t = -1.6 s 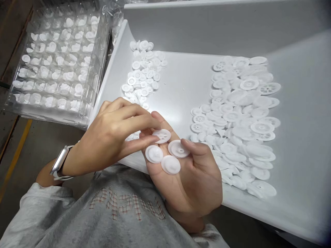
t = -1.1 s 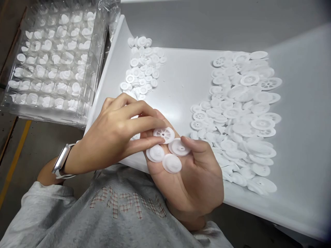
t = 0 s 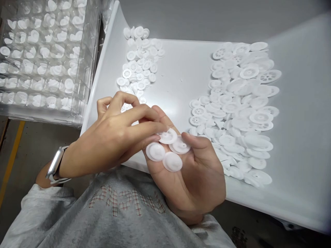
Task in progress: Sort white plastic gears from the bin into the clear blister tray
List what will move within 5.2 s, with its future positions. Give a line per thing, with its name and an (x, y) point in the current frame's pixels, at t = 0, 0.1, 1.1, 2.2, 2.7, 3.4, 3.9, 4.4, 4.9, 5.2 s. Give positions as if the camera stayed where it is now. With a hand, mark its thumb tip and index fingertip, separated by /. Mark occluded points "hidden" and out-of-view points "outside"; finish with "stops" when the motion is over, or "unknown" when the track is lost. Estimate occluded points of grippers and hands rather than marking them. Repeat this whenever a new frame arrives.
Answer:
handful of white plastic gears: (169, 152) (169, 152) (169, 151) (172, 150) (172, 149) (174, 148) (174, 148) (174, 148) (178, 148) (175, 148)
white plastic gear: (167, 136) (167, 137) (163, 133) (171, 132) (169, 133) (171, 132) (173, 132) (171, 133) (172, 132) (173, 132)
left hand: (150, 138)/(162, 130) (151, 138)/(161, 130) (156, 141)/(165, 115) (166, 130)/(158, 134) (163, 129)/(158, 130) (164, 124)/(158, 130) (161, 126)/(158, 131) (157, 124)/(151, 136) (154, 118)/(146, 137) (157, 121)/(147, 135)
right hand: (180, 124)/(166, 110) (181, 125)/(166, 110) (180, 125)/(164, 103) (193, 125)/(167, 105) (193, 125)/(171, 106) (199, 126)/(167, 107) (194, 125)/(164, 105) (195, 123)/(162, 107) (195, 124)/(167, 105) (194, 123)/(167, 102)

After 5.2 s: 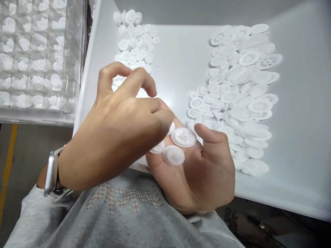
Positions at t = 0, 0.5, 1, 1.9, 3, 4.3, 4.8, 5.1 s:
handful of white plastic gears: (173, 145) (172, 144) (171, 149) (174, 157) (144, 159) (144, 135) stops
left hand: (153, 117)/(143, 133) (148, 118)/(142, 131) (154, 125)/(155, 124) (143, 57)/(139, 53) (139, 124)/(165, 106) (135, 105)/(157, 86) (132, 108)/(153, 88) (132, 107)/(156, 86)
right hand: (194, 117)/(163, 95) (194, 116)/(170, 104) (192, 119)/(170, 96) (202, 117)/(167, 91) unknown

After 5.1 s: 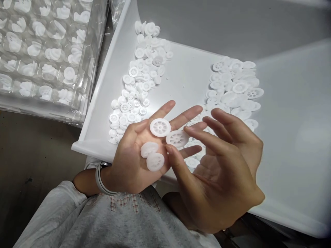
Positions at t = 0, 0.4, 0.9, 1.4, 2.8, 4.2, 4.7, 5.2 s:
handful of white plastic gears: (161, 143) (158, 139) (158, 134) (158, 134) (160, 134) (163, 137) (163, 138) (166, 137)
left hand: (155, 115)/(177, 98) (156, 121)/(165, 93) (153, 134)/(157, 92) (163, 131)/(155, 92) (136, 115)/(151, 90) (146, 116)/(161, 90) (145, 113)/(160, 88) (150, 115)/(169, 89)

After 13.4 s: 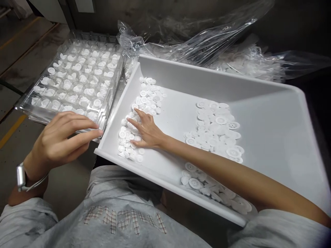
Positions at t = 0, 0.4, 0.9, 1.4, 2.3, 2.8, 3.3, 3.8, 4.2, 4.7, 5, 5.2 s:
handful of white plastic gears: hidden hidden hidden hidden (132, 124) (139, 121) (152, 114) (146, 143) (137, 141) (129, 139) (136, 141) (146, 155)
left hand: (87, 136)/(100, 133) (103, 138)/(116, 136) (109, 140)/(125, 139) (120, 149)/(135, 149) (134, 154)/(147, 152) (145, 154)/(148, 155) (145, 158)/(141, 157) (142, 132)/(154, 126) (129, 133)/(136, 120) (136, 133)/(133, 119) (137, 139)/(139, 124) (141, 145)/(136, 121)
right hand: (129, 141)/(126, 119) (129, 136)/(128, 124) (129, 132)/(129, 124) (127, 130)/(128, 121) (127, 128)/(128, 121) (131, 118)/(131, 113) (150, 97)/(147, 98) (137, 143)/(144, 149) (132, 150)/(132, 145) (142, 149)/(122, 148) (150, 151)/(135, 149) (160, 144)/(144, 137)

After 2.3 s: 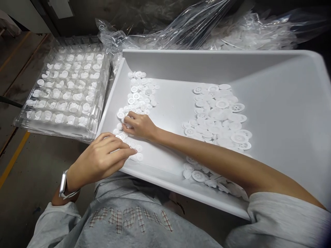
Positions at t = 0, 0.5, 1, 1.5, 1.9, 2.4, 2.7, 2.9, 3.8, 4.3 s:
handful of white plastic gears: (126, 123) (131, 119) (143, 110) (130, 143) (124, 142) (117, 141) (125, 142) (135, 155) (146, 143) (150, 146)
left hand: (123, 155)/(134, 152) (138, 153)/(142, 153) (140, 156)/(136, 156) (129, 131)/(139, 124) (118, 134)/(125, 119) (125, 134)/(122, 119) (127, 139)/(130, 122) (131, 144)/(125, 120) (136, 126)/(146, 114) (143, 128)/(162, 117)
right hand: (122, 128)/(122, 120) (123, 118)/(123, 113) (137, 93)/(135, 95) (119, 145)/(126, 151) (115, 153)/(119, 146) (125, 150)/(110, 150) (132, 152)/(120, 151) (140, 144)/(126, 137) (160, 123)/(160, 118) (157, 121)/(160, 120)

